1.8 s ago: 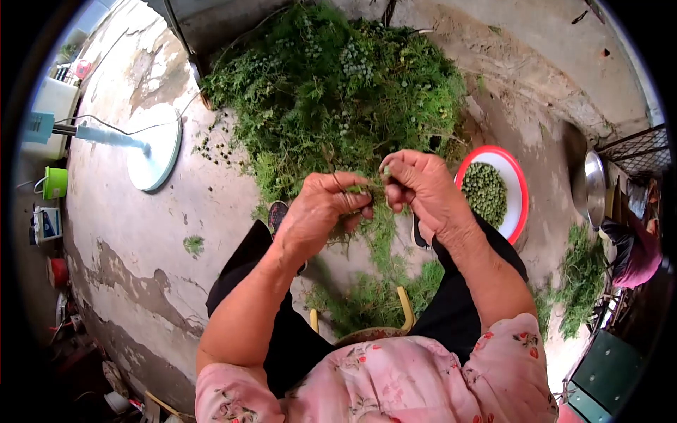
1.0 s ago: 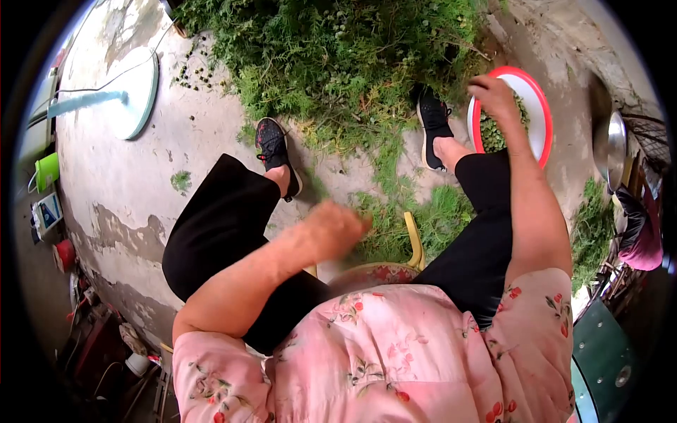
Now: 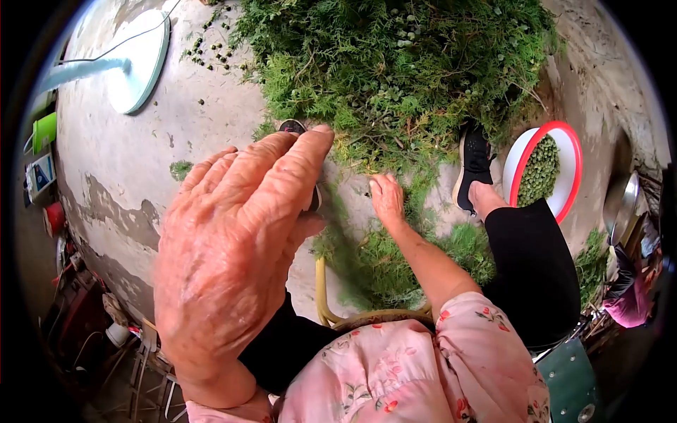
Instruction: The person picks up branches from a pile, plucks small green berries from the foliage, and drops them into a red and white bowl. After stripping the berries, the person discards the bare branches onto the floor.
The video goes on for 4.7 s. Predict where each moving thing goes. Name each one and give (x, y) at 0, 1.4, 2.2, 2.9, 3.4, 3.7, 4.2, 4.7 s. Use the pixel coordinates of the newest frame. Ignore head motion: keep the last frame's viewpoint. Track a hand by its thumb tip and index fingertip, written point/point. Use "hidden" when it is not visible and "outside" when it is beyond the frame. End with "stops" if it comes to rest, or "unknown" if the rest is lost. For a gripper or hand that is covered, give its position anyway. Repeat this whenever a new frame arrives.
small green sprig: hidden hidden hidden (386, 157) (521, 195) (546, 206) (534, 240) (550, 296)
left hand: (300, 222)/(314, 135) (309, 211)/(306, 129) (308, 203)/(296, 121) (325, 177)/(279, 126) (497, 223)/(488, 215) (509, 241)/(499, 227) (488, 263)/(479, 256) (516, 313)/(483, 300)
right hand: (376, 182)/(376, 175) (368, 170)/(373, 156) (363, 170)/(364, 161) (462, 155)/(453, 131) (587, 164)/(582, 139) (605, 177)/(595, 148) (631, 149)/(628, 145) (595, 283)/(549, 210)

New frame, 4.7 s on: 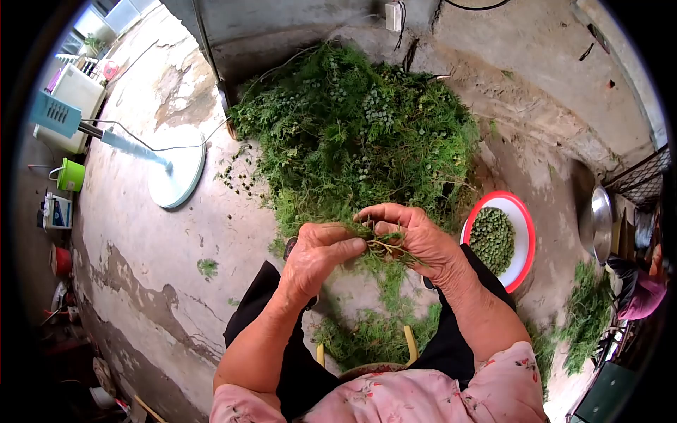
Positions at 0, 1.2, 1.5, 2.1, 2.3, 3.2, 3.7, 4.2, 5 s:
left hand: (360, 243)/(358, 252) (373, 343)/(381, 337) (372, 354)/(370, 354) (327, 259)/(333, 236) (304, 231)/(308, 212) (310, 232)/(307, 217) (308, 235)/(309, 221) (293, 227)/(296, 211) (292, 220)/(294, 204)
right hand: (377, 223)/(362, 216) (523, 229)/(520, 229) (527, 227)/(527, 224) (361, 260)/(362, 249) (353, 259)/(354, 253) (378, 283)/(377, 281) (370, 325)/(368, 322) (368, 249)/(372, 242) (371, 232)/(369, 235)

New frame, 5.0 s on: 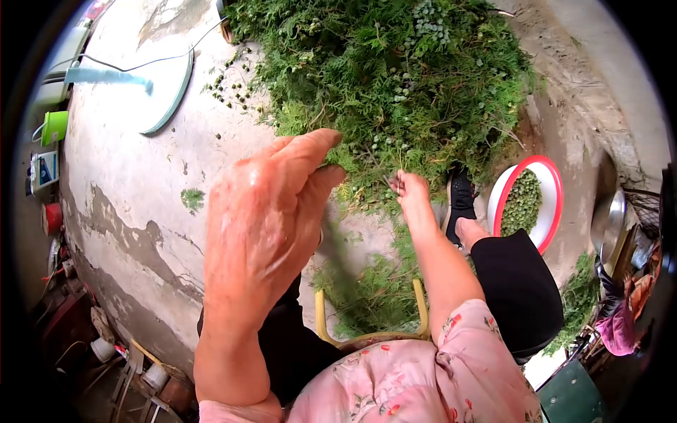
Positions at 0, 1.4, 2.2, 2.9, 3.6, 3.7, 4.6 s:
medium leafy cypress branch: (379, 167) (422, 97) (497, 217) (509, 180) (447, 144) (438, 139) (518, 352)
left hand: (320, 173)/(324, 139) (458, 125)/(448, 97) (456, 213)/(488, 188) (494, 196)/(481, 185) (388, 99)/(435, 105) (368, 97)/(417, 98) (285, 92)/(309, 79)
right hand: (399, 169)/(396, 172) (420, 286)/(410, 278) (524, 228)/(525, 187) (583, 167)/(575, 146) (576, 207)/(573, 207) (562, 200)/(551, 186) (548, 319)/(550, 318)

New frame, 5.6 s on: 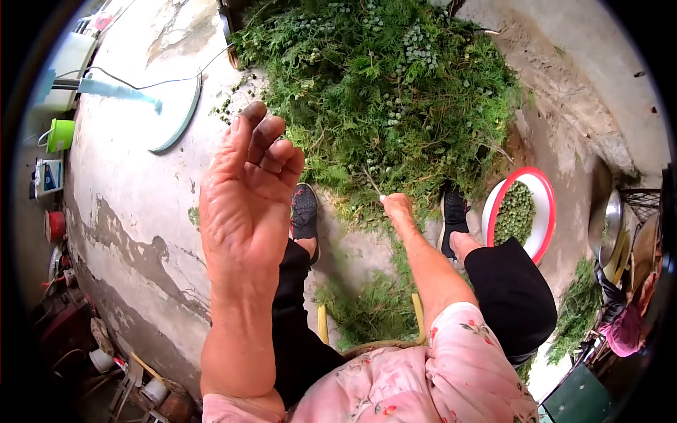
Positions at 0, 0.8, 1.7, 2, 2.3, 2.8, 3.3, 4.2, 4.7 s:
large cypress branch with woody stem: (358, 157) (351, 192) (338, 119) (367, 109) (474, 176) (510, 354) (467, 365) (509, 339) (520, 327)
left hand: (233, 124)/(257, 113) (233, 135)/(248, 128) (291, 115)/(322, 100) (316, 155)/(364, 120) (427, 241)/(453, 210) (495, 390)/(503, 356) (460, 393)/(463, 369) (489, 370)/(488, 352) (454, 354)/(487, 340)
right hand: (380, 197)/(384, 205) (441, 221)/(442, 238) (455, 314)/(448, 300) (428, 324)/(425, 312) (499, 323)/(507, 308) (508, 372)/(535, 333) (486, 376)/(499, 362) (590, 294)/(590, 287) (583, 327)/(591, 320)

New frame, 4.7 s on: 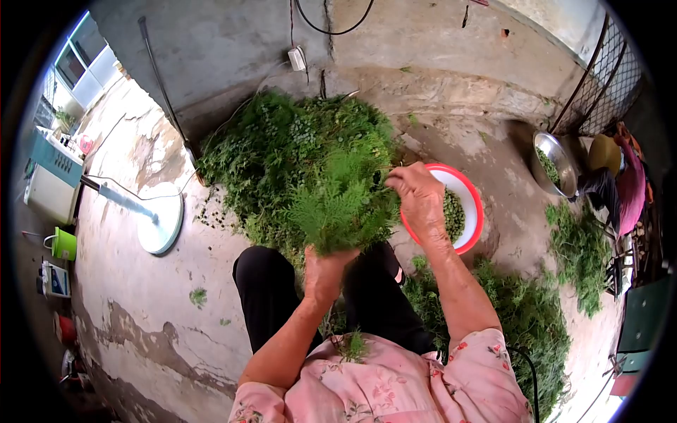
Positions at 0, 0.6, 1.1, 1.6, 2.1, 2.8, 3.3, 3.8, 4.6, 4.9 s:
large cypress branch with woody stem: (338, 209) (340, 213) (339, 212) (347, 211) (351, 215) (352, 210) (349, 214) (293, 209) (296, 200) (308, 171)
left hand: (343, 271)/(356, 247) (357, 248)/(352, 241) (351, 256)/(349, 243) (349, 240)/(350, 244) (357, 247)/(354, 234) (354, 246)/(350, 239) (355, 244)/(352, 237) (272, 242)/(285, 236) (299, 234)/(303, 229) (304, 216)/(300, 205)
right hand: (391, 181)/(394, 173) (378, 209)/(374, 193) (446, 183)/(439, 180) (401, 217)/(404, 202) (413, 199)/(408, 198) (417, 209)/(413, 208) (435, 198)/(435, 192) (467, 199)/(470, 190) (368, 218)/(364, 207) (405, 194)/(401, 183)

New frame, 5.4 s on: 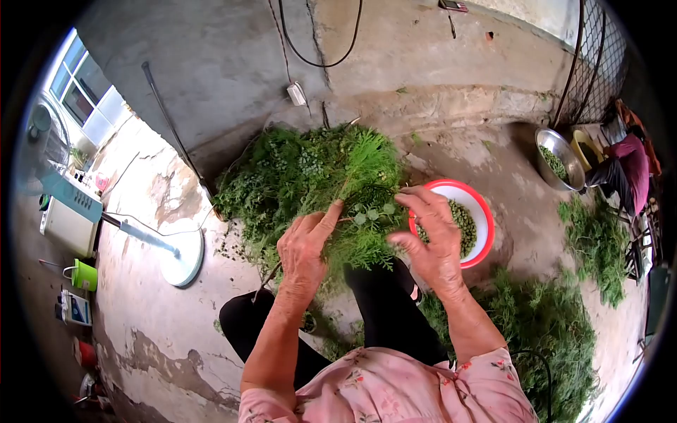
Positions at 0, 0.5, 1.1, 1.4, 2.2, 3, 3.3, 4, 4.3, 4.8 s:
large cypress branch with woody stem: (344, 211) (341, 233) (312, 246) (306, 247) (243, 190) (230, 224) (243, 221) (247, 213) (283, 171) (304, 172)
cluster of green berries: (372, 215) (370, 256) (366, 302) (361, 302) (453, 220) hidden hidden hidden hidden hidden
left hand: (333, 236)/(338, 201) (340, 242)/(358, 216) (320, 261)/(337, 246) (312, 264)/(331, 248) (240, 223)/(233, 212) (190, 237)/(194, 229) (201, 233)/(204, 227) (220, 238)/(227, 221) (231, 249)/(230, 234) (243, 252)/(243, 241)
right hand: (396, 232)/(404, 198) (377, 251)/(381, 238) (351, 281)/(352, 294) (352, 285)/(350, 298) (447, 219)/(454, 212) (483, 202)/(485, 202) (369, 233)/(361, 201) (324, 242)/(323, 233) (332, 225)/(330, 229) (367, 230)/(363, 233)

